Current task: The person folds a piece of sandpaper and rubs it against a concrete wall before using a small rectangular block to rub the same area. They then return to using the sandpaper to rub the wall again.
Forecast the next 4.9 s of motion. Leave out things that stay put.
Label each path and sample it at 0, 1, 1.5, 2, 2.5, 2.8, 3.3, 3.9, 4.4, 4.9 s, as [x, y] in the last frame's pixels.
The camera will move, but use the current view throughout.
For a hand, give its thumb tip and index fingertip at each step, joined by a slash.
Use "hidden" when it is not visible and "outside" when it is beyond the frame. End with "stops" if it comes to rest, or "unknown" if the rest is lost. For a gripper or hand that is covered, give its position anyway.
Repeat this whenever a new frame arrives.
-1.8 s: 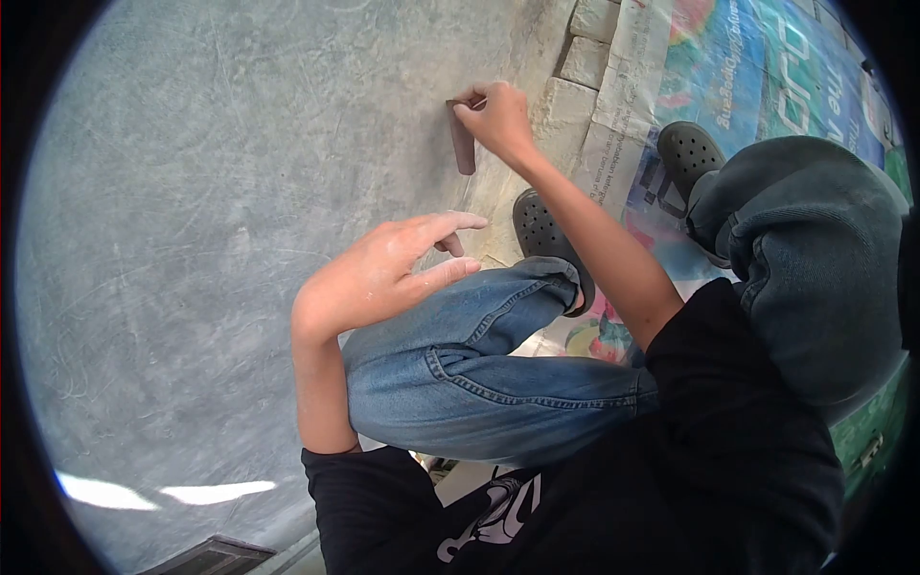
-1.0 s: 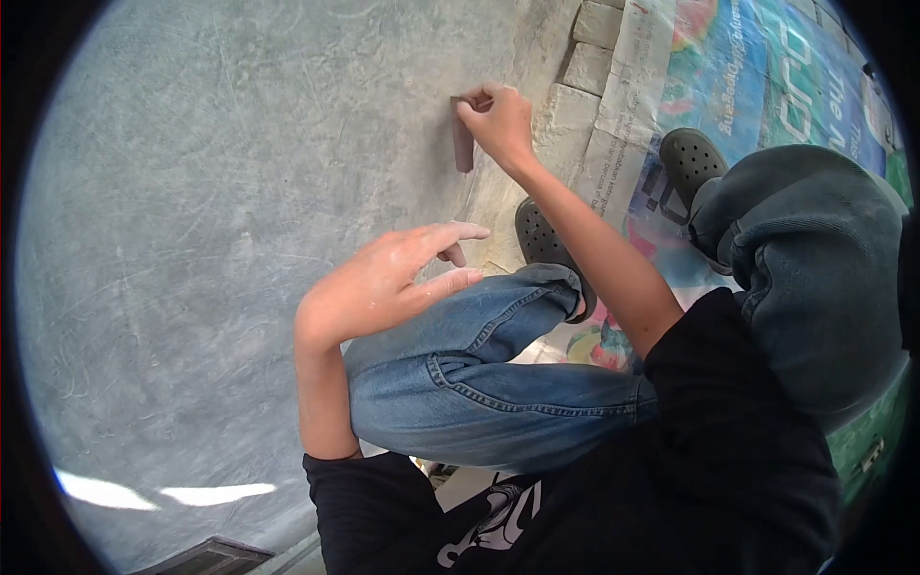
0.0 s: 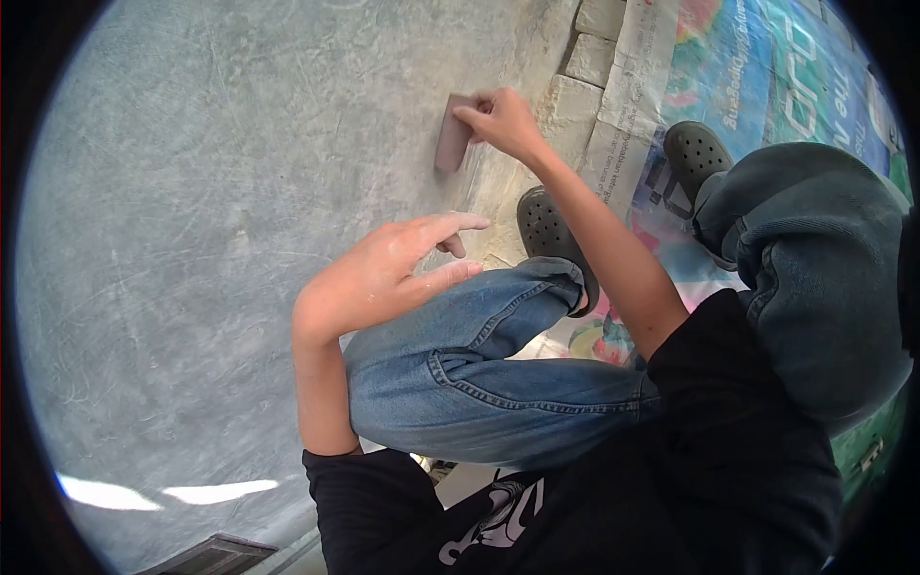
folded brown sandpaper: [454, 135] [461, 133] [464, 132] [463, 123] [460, 118] [464, 121] [461, 113] [464, 123] [463, 113] [460, 97]
right hand: [455, 117]/[465, 122] [468, 98]/[470, 98] [463, 108]/[468, 112] [463, 100]/[471, 104] [466, 87]/[467, 87] [460, 88]/[468, 88] [459, 92]/[464, 91] [458, 90]/[465, 89] [460, 93]/[465, 93] [460, 76]/[461, 75]

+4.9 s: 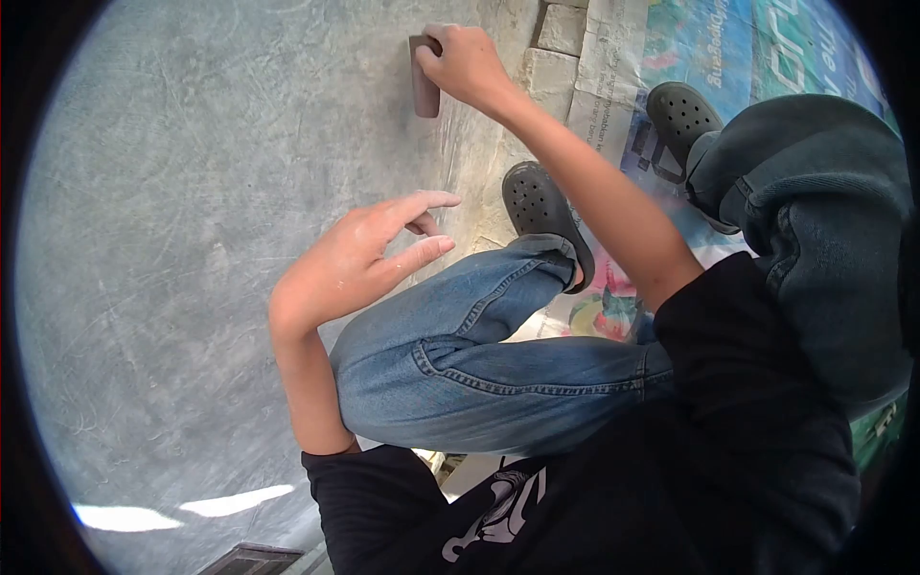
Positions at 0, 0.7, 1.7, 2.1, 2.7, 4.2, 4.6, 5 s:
folded brown sandpaper: [424, 81] [424, 91] [443, 113] [433, 112] [426, 114] [417, 99] [411, 68] [431, 106]
left hand: [444, 244]/[454, 197] [446, 241]/[452, 197] [446, 235]/[452, 192] [442, 234]/[450, 194] [449, 232]/[454, 193] [454, 228]/[461, 192] [459, 221]/[464, 183] [460, 218]/[468, 177]
right hand: [421, 60]/[423, 58] [426, 68]/[427, 67] [434, 81]/[433, 83] [423, 76]/[424, 76] [425, 81]/[428, 79] [412, 71]/[422, 67] [405, 47]/[414, 39] [420, 82]/[425, 74]

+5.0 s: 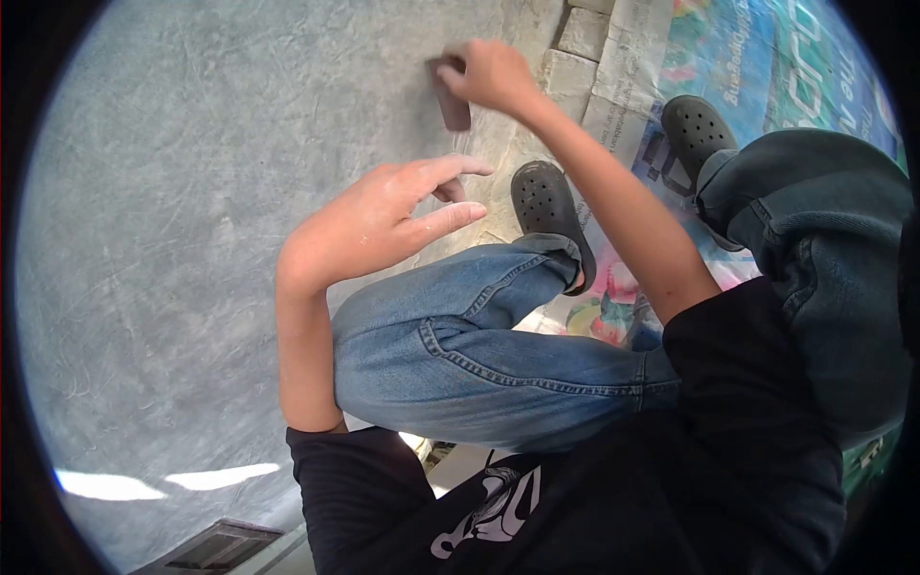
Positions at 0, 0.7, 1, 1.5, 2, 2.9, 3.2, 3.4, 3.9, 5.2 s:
folded brown sandpaper: [450, 98] [459, 92] [489, 87] [459, 102] [469, 76] [470, 134] [462, 140] [470, 127] [470, 141] [455, 155]
left hand: [473, 210]/[484, 170] [468, 209]/[477, 177] [454, 199]/[460, 175] [453, 198]/[458, 173] [455, 200]/[458, 174] [423, 182]/[414, 160] [428, 182]/[423, 158] [432, 182]/[427, 157] [434, 184]/[432, 157] [443, 187]/[443, 159]
right hand: [441, 73]/[447, 66] [452, 71]/[464, 65] [469, 66]/[472, 66] [442, 89]/[453, 79] [469, 60]/[487, 52] [474, 114]/[480, 113] [464, 121]/[468, 117] [466, 111]/[468, 109] [465, 123]/[467, 120] [453, 128]/[458, 124]

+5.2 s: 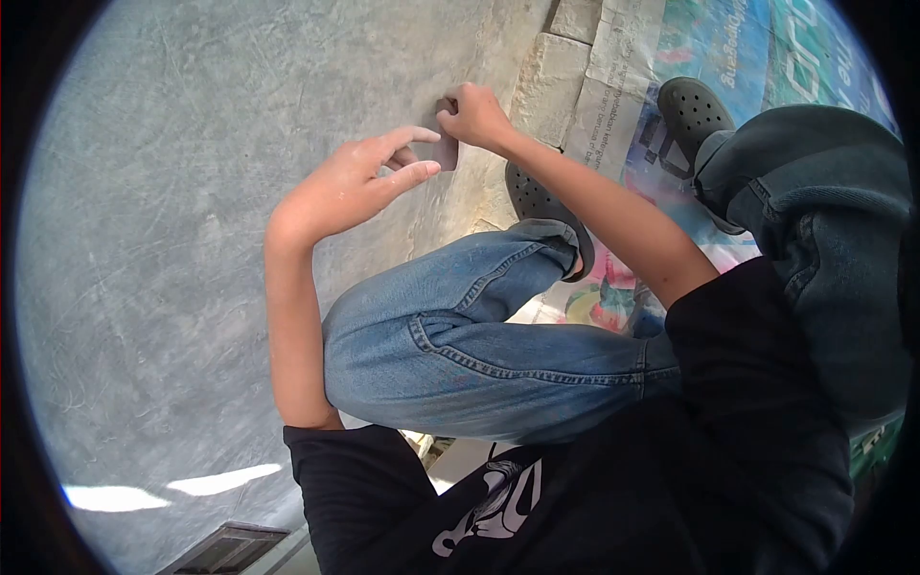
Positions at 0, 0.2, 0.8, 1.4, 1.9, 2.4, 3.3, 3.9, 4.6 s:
left hand: [434, 172]/[434, 143] [435, 173]/[436, 146] [442, 172]/[445, 146] [442, 172]/[446, 145] [446, 172]/[440, 148] [433, 164]/[425, 145] [482, 324]/[487, 283] [445, 348]/[454, 276] [450, 317]/[459, 253]
right hand: [444, 113]/[449, 110] [442, 114]/[450, 114] [441, 105]/[449, 105] [442, 107]/[449, 108] [457, 102]/[465, 104] [455, 121]/[475, 111] [443, 107]/[444, 106] [437, 99]/[446, 100] [437, 106]/[441, 110]

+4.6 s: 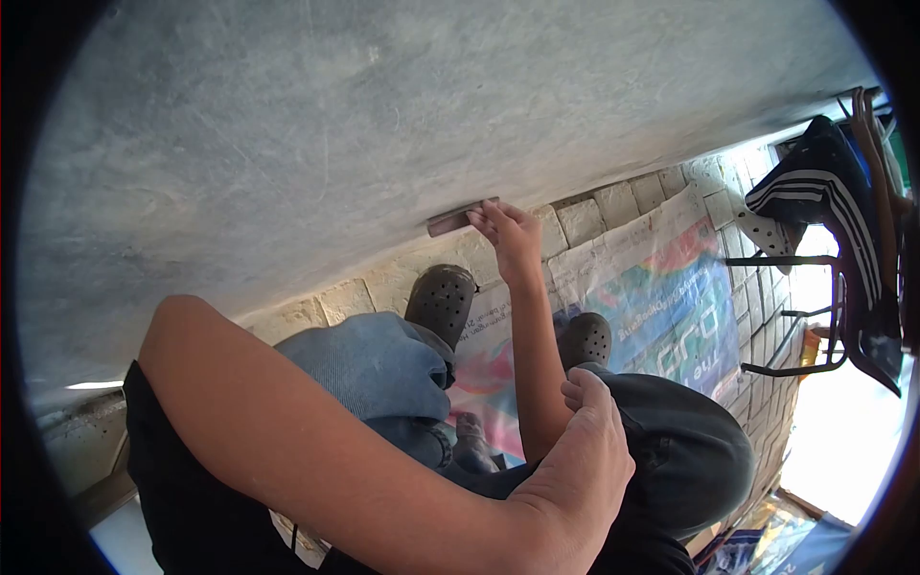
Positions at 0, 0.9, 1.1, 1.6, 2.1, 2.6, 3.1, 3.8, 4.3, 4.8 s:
folded brown sandpaper: [460, 218] [458, 220] [455, 220] [458, 219] [458, 220] [477, 213] [480, 212] [478, 213] stops
left hand: [580, 468]/[584, 421] [575, 464]/[574, 427] [570, 461]/[568, 427] [573, 470]/[580, 427] [571, 467]/[575, 429] [573, 472]/[580, 429] [573, 454]/[571, 421] [539, 452]/[562, 411] [535, 419]/[547, 399] [543, 429]/[556, 402]
right hand: [489, 203]/[482, 205] [485, 205]/[477, 210] [479, 207]/[473, 211] [484, 203]/[477, 208] [487, 202]/[481, 206] [503, 197]/[498, 199] [510, 195]/[502, 196] [503, 198]/[497, 199] stops

